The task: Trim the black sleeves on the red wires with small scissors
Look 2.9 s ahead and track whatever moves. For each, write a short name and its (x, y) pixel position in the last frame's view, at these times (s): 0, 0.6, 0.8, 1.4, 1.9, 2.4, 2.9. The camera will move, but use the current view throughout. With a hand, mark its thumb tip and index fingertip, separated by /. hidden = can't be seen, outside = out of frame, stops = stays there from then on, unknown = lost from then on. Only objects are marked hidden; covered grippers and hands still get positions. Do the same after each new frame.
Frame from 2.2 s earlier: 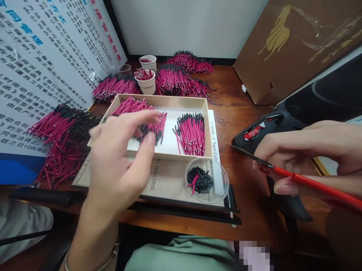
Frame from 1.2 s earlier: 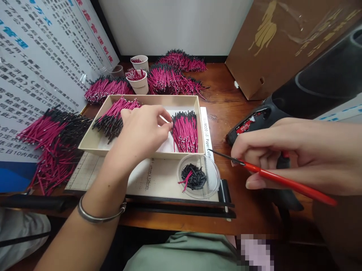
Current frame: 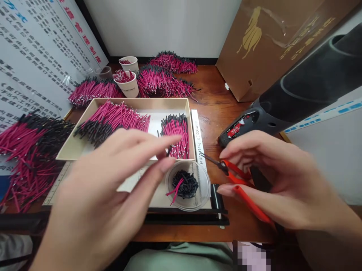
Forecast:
small red-handled scissors: (238, 181) (226, 189) (229, 188) (230, 190) (227, 192) stops
red wire with black sleeve: (167, 153) (182, 178) (182, 176) (183, 175) (184, 179) stops
left hand: (167, 163)/(184, 150) (171, 172)/(190, 169) (171, 170)/(190, 170) (180, 165)/(194, 180) (175, 168)/(192, 183) (180, 166)/(196, 183) (183, 167)/(195, 183)
right hand: (210, 182)/(223, 172) (221, 188)/(220, 182) (221, 185)/(220, 180) (219, 182)/(224, 182) (220, 187)/(221, 186) (217, 188)/(219, 186) (220, 188)/(221, 187)

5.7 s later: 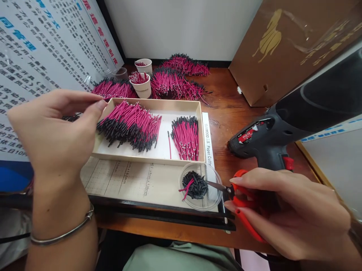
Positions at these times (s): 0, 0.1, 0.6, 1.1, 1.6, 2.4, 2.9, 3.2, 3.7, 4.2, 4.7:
small red-handled scissors: (239, 199) (239, 199) (239, 199) (239, 199) (247, 197) (248, 196) (247, 194) (245, 193) (243, 194) (248, 193) (247, 191)
red wire with black sleeve: (104, 101) (104, 102) (107, 111) hidden hidden hidden hidden hidden hidden hidden hidden
red wire with black sleeve: (170, 145) (170, 145) (170, 145) (170, 145) (170, 145) (170, 145) (174, 144) (192, 163) (192, 164) (147, 195) (144, 191)
left hand: (103, 97)/(100, 99) (103, 99)/(101, 99) (106, 110)/(102, 106) unknown
right hand: (239, 189)/(233, 192) (239, 188)/(233, 191) (239, 190)/(231, 192) (238, 188)/(232, 192) (248, 188)/(244, 191) (246, 191)/(244, 191) (243, 186)/(241, 187) (241, 187)/(236, 183) (236, 187)/(232, 185) (234, 185)/(235, 180) (232, 184)/(234, 176)

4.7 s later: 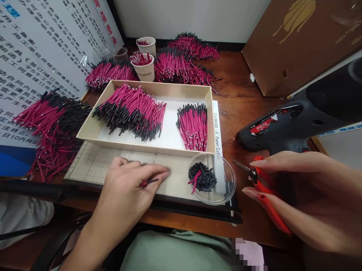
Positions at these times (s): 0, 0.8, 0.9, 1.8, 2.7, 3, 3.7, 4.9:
small red-handled scissors: (263, 187) (260, 187) (261, 187) (284, 182) (298, 189) (300, 191) (302, 191) (330, 178)
red wire with black sleeve: (148, 182) (150, 176) (131, 179) (174, 152) (226, 183) (221, 178) (219, 170) (211, 162)
left hand: (163, 168)/(167, 174) (164, 159)/(169, 169) (157, 155)/(162, 167) (212, 144)/(191, 160) (208, 166)/(213, 183) (203, 162)/(202, 182) (198, 158)/(190, 184) (205, 149)/(204, 168)
right hand: (244, 179)/(250, 170) (243, 180)/(250, 171) (243, 180)/(249, 170) (251, 172)/(273, 160) (254, 176)/(264, 163) (252, 177)/(271, 167) (252, 177)/(270, 167) (276, 167)/(307, 161)

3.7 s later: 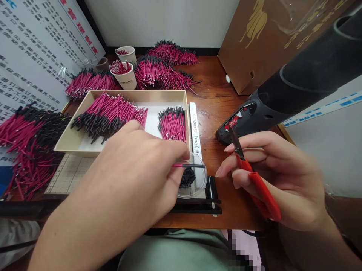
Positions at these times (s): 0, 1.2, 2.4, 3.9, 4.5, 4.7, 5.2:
small red-handled scissors: (251, 175) (265, 161) (233, 176) (218, 181) stops
red wire with black sleeve: (188, 166) (180, 159) hidden (177, 166) (175, 167) stops
left hand: (171, 157)/(165, 181) (175, 148)/(179, 165) (174, 147)/(172, 165) (190, 163)/(184, 175) (190, 165)/(185, 175) (191, 163)/(183, 174) (188, 165)/(183, 174)
right hand: (217, 168)/(227, 157) (233, 157)/(249, 149) (215, 171)/(215, 162) (211, 177)/(203, 169) (209, 176)/(195, 169) (211, 175)/(196, 169) (210, 176)/(199, 170)

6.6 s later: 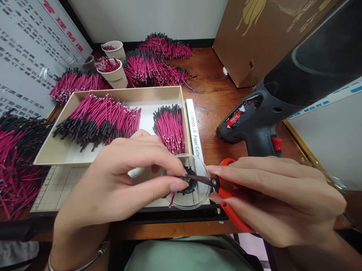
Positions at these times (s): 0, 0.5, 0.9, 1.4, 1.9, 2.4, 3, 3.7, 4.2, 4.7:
left hand: (193, 172)/(185, 182) (192, 173)/(185, 186) (193, 172)/(186, 185) (193, 170)/(182, 186) (193, 172)/(183, 187) (196, 173)/(184, 186) (190, 173)/(177, 186) (193, 177)/(180, 186) (196, 177)/(179, 187) (190, 171)/(179, 188)
right hand: (218, 180)/(207, 174) (216, 180)/(206, 174) (219, 179)/(209, 173) (220, 180)/(204, 178) (219, 181)/(203, 180) (217, 182)/(205, 175) (215, 179)/(204, 172) (216, 181)/(206, 174) (217, 181)/(208, 174) (217, 183)/(205, 177)

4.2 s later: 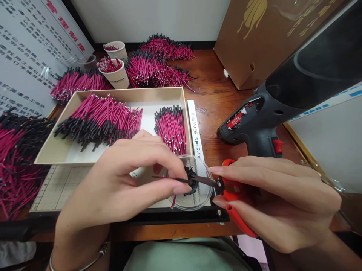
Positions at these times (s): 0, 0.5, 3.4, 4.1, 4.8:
small red-handled scissors: (228, 192) (226, 192) (232, 194) (230, 205) (233, 203)
left hand: (199, 178)/(182, 188) (192, 173)/(181, 190) unknown
right hand: (219, 182)/(211, 176) (218, 184)/(207, 179) (223, 185)/(212, 177) (220, 192)/(212, 188) (223, 190)/(214, 190)

